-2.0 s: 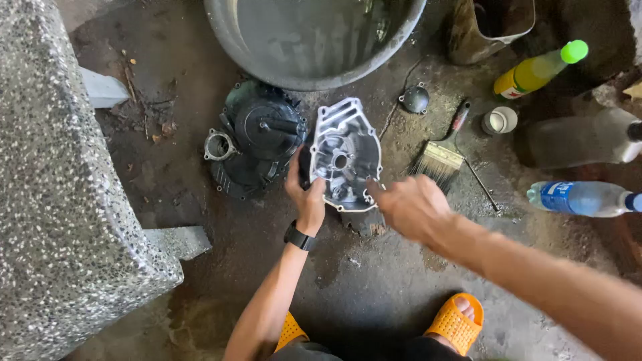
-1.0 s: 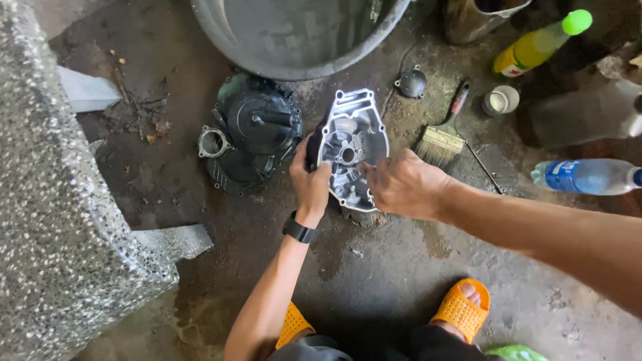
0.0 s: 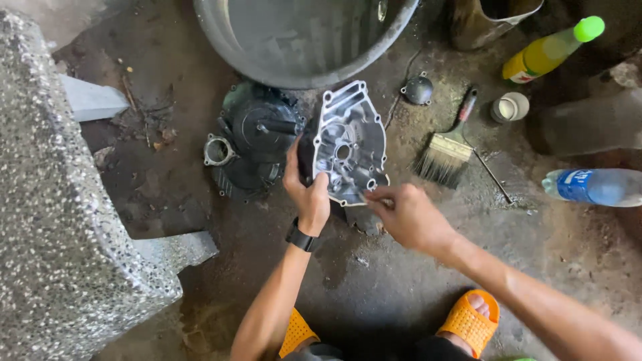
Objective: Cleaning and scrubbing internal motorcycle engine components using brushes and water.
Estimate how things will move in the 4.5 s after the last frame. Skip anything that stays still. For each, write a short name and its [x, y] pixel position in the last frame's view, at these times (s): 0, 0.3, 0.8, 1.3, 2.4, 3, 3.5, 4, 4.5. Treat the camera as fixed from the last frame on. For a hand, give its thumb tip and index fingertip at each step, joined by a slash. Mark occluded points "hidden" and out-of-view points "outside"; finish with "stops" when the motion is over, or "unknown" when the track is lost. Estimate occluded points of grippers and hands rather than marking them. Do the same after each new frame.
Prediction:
silver and black engine side cover: [345, 147] [330, 149] [331, 157] [340, 160] [329, 150] [330, 156] [324, 167] stops
blue and white toothbrush: [369, 199] [355, 192] [353, 197] [336, 205] [369, 172] [384, 180] [383, 189] [390, 188] [355, 170]
left hand: [320, 172]/[304, 136] [301, 174]/[288, 142] [302, 184]/[292, 148] [313, 188]/[295, 149] [314, 176]/[287, 153] [314, 183]/[289, 155] [307, 167]/[301, 154] [301, 163]/[295, 143] [303, 165]/[287, 139]
right hand: [371, 204]/[366, 193] [367, 205]/[365, 195] [373, 217]/[358, 197] [347, 225]/[342, 207] [382, 188]/[365, 161] [398, 200]/[391, 186] [394, 206]/[390, 195] [403, 207]/[398, 187] [377, 197]/[360, 170]

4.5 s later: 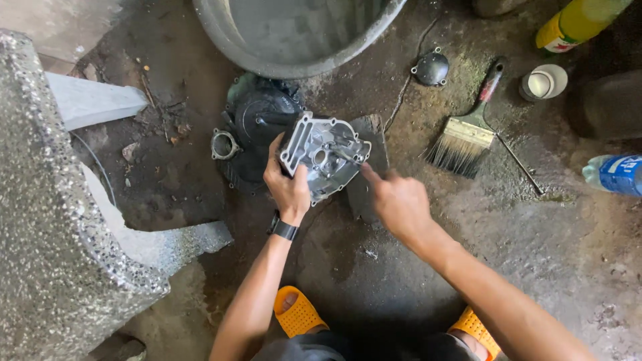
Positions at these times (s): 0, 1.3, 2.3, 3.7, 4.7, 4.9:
silver and black engine side cover: [324, 157] [335, 133] [339, 148] [333, 161] [339, 158] [340, 156]
blue and white toothbrush: [359, 163] [373, 167] [386, 176] [363, 185] [375, 185] [360, 183]
left hand: [300, 161]/[286, 135] [315, 137]/[302, 107] [318, 147]/[308, 118] [305, 168]/[295, 139] [314, 167]/[305, 135] [315, 164]/[304, 132]
right hand: [382, 191]/[364, 163] [398, 196]/[386, 167] [394, 197]/[387, 183] [379, 198]/[371, 187] [402, 203]/[384, 185] [390, 201]/[371, 184]

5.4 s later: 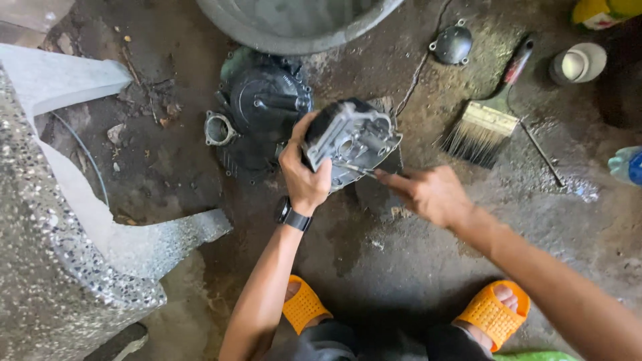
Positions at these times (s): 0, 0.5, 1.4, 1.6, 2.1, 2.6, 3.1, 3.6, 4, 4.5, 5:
silver and black engine side cover: [351, 140] [349, 148] [343, 147] [340, 150] [350, 156] [351, 153] [347, 155] [348, 155] [349, 153] [335, 128] [329, 130]
blue and white toothbrush: [368, 172] [362, 186] [372, 170] [391, 172] [369, 185] [365, 181] [387, 182] [376, 178] [389, 181] [437, 172] [393, 143]
left hand: [323, 148]/[313, 115] [324, 159]/[308, 121] [315, 156]/[303, 121] [314, 157]/[305, 127] [331, 169]/[310, 132] [328, 161]/[310, 127] [323, 171]/[309, 136] [328, 171]/[310, 131] [320, 161]/[309, 129] [304, 117]/[309, 109] [301, 115]/[303, 120]
right hand: [395, 196]/[378, 176] [385, 210]/[373, 190] [395, 191]/[375, 167] [410, 191]/[406, 178] [377, 198]/[374, 187] [372, 194]/[370, 182] [389, 193]/[381, 182] [390, 193]/[386, 180] [401, 197]/[395, 184] [449, 190]/[447, 174] [417, 139]/[408, 135]

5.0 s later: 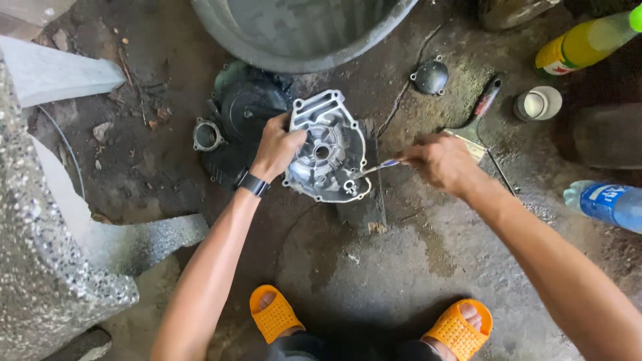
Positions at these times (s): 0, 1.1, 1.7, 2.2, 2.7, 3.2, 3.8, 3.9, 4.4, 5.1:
silver and black engine side cover: [326, 148] [284, 193] [283, 204] [287, 208] [289, 209] [292, 201] [326, 164] [323, 162] [328, 161] [334, 152]
blue and white toothbrush: [386, 164] [377, 199] [372, 206] [367, 208] [381, 218] [420, 213] [377, 173] [368, 178] [373, 183] [366, 185]
left hand: [301, 133]/[302, 137] [250, 193]/[246, 183] [250, 207]/[243, 182] [252, 209]/[251, 187] [255, 212]/[252, 188] [259, 206]/[248, 182] [303, 165]/[290, 130] [294, 162]/[285, 128] [303, 167]/[291, 129] [311, 154]/[302, 120]
right hand: [409, 162]/[401, 158] [396, 211]/[387, 205] [386, 215]/[379, 206] [383, 220]/[374, 211] [393, 229]/[386, 220] [429, 232]/[428, 220] [396, 201]/[383, 170] [388, 196]/[379, 176] [392, 215]/[376, 189] [380, 206]/[375, 188]

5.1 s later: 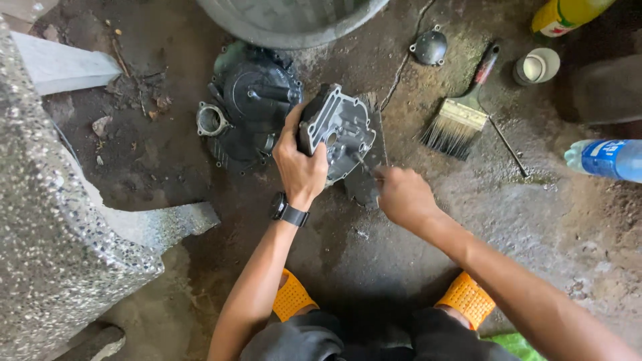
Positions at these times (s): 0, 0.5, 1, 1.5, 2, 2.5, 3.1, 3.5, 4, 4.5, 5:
silver and black engine side cover: [337, 133] [333, 147] [336, 152] [347, 152] [352, 151] [356, 154] [327, 153] [340, 134] [344, 144] stops
blue and white toothbrush: [368, 167] [364, 168] [374, 180] [356, 197] [365, 179] [359, 185] [419, 194] [369, 193] [361, 189] [393, 140] [392, 135]
left hand: [316, 136]/[305, 104] [309, 153]/[294, 121] [317, 169]/[299, 131] [325, 166]/[310, 131] [327, 162]/[312, 128] [328, 161]/[322, 127] [295, 157]/[295, 139] [332, 122]/[324, 94] [325, 134]/[326, 100] [331, 160]/[340, 113] [332, 158]/[340, 114]
right hand: [383, 186]/[378, 170] [388, 188]/[368, 166] [383, 190]/[371, 181] [377, 215]/[370, 203] [387, 206]/[377, 180] [393, 214]/[372, 185] [427, 219]/[426, 204] [388, 215]/[380, 197] [376, 210]/[368, 193] [433, 159]/[417, 135] [426, 164]/[407, 153]

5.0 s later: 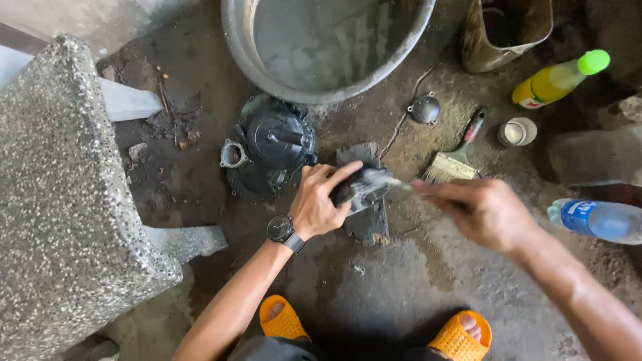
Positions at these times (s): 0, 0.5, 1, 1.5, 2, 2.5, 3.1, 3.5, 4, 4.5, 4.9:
silver and black engine side cover: [361, 189] [360, 190] [361, 193] [361, 192] [365, 195] [364, 190] [344, 197] [360, 202] [371, 192] [370, 197] [358, 174]
blue and white toothbrush: [402, 185] [394, 191] [395, 198] [417, 197] [405, 211] [398, 212] [425, 236] [430, 210] [435, 165] [424, 156] [444, 150]
left hand: [347, 198]/[359, 162] [350, 199]/[360, 164] [344, 202]/[358, 164] [341, 199]/[352, 161] [340, 197]/[352, 163] [346, 195]/[355, 162] [325, 198]/[320, 166] [337, 214]/[338, 197] [334, 217]/[337, 193] [355, 206]/[360, 174] [338, 199]/[337, 154]
right hand: [430, 211]/[414, 201] [427, 219]/[408, 202] [440, 217]/[420, 196] [434, 221]/[425, 206] [414, 232]/[410, 214] [408, 229]/[406, 215] [425, 258]/[425, 245] [413, 224]/[405, 236] [417, 193]/[411, 194] [413, 181]/[413, 181] [453, 176]/[448, 170]

